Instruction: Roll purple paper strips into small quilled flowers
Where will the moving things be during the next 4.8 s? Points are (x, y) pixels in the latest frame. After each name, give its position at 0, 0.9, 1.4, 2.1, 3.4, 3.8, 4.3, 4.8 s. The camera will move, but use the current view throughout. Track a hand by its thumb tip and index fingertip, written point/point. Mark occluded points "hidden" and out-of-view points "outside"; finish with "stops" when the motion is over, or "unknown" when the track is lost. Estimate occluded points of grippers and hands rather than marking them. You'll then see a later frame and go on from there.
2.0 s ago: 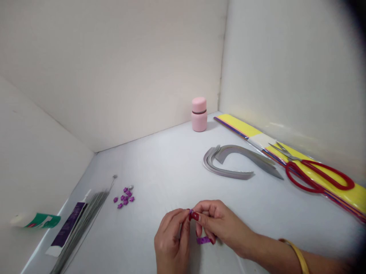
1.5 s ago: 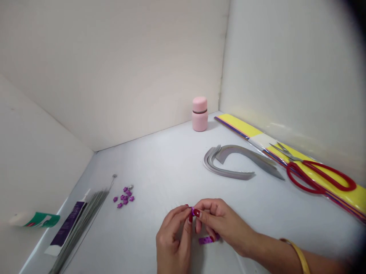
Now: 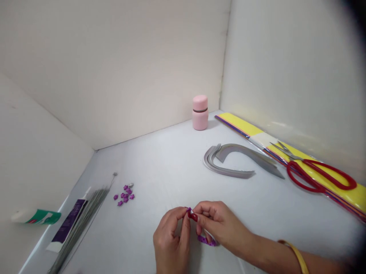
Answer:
left hand: (185, 216)/(190, 214) (189, 211)/(193, 214) (191, 212)/(192, 212) (189, 210)/(190, 216) (190, 211)/(191, 208) (191, 210)/(193, 213) (188, 209)/(190, 213) (191, 212)/(192, 213)
right hand: (190, 215)/(196, 225) (190, 212)/(195, 225) (192, 211)/(197, 223) (189, 212)/(196, 221) (194, 207)/(192, 217) (191, 210)/(195, 219) (192, 212)/(193, 219) (193, 212)/(198, 221)

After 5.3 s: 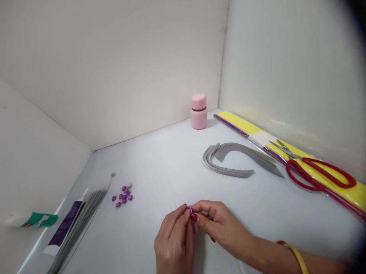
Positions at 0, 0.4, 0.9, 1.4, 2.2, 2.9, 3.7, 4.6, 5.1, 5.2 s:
left hand: (187, 221)/(194, 212) (188, 213)/(191, 209) (191, 213)/(192, 215) (189, 211)/(191, 217) (188, 220)/(196, 213) (191, 214)/(194, 216) (188, 211)/(190, 208) (189, 221)/(196, 215) (190, 214)/(193, 217) (188, 212)/(190, 215)
right hand: (190, 216)/(190, 224) (191, 211)/(189, 220) (190, 212)/(194, 222) (189, 214)/(196, 221) (192, 209)/(191, 214) (190, 210)/(194, 221) (190, 209)/(194, 219) (189, 212)/(191, 217) (190, 211)/(194, 221) (191, 211)/(196, 221)

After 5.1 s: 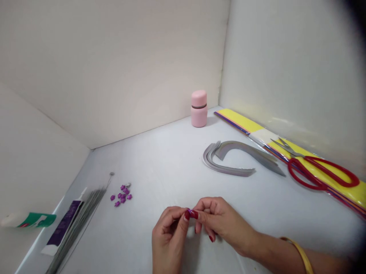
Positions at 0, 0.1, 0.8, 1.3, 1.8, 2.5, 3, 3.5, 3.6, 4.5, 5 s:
left hand: (189, 214)/(193, 217) (188, 212)/(190, 215) (190, 212)/(189, 214) (185, 210)/(185, 211) (185, 210)/(185, 210) (183, 221)/(189, 217) (186, 212)/(184, 213) (184, 220)/(192, 218) (186, 220)/(194, 216) (185, 211)/(190, 215) (184, 219)/(190, 214)

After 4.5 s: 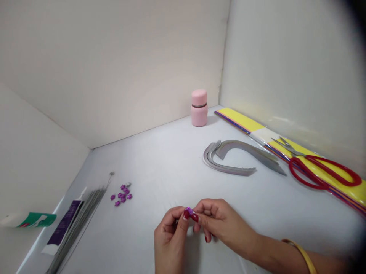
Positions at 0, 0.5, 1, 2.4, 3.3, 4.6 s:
purple paper strip: (190, 211) (191, 211) (192, 211) (192, 207) (190, 211) (182, 220)
left hand: (186, 211)/(190, 215) (185, 219)/(190, 214) (186, 216)/(190, 210) (186, 221)/(193, 212) (184, 209)/(191, 208) (186, 224)/(187, 230)
right hand: (190, 215)/(195, 223) (190, 216)/(193, 224) (192, 209)/(191, 220) (196, 211)/(191, 216) (192, 209)/(196, 217) (181, 227)/(189, 229)

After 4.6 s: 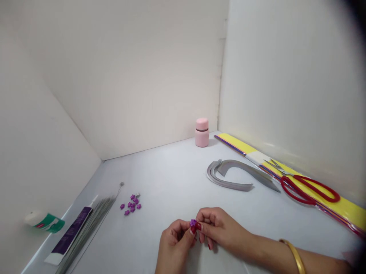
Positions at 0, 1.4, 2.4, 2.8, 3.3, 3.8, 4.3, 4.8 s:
left hand: (197, 225)/(197, 234) (196, 221)/(201, 234) (195, 219)/(195, 220) stops
right hand: (193, 226)/(199, 232) (197, 219)/(201, 229) (196, 223)/(199, 226) (197, 223)/(200, 226) (198, 224)/(201, 223) (199, 221)/(201, 222) stops

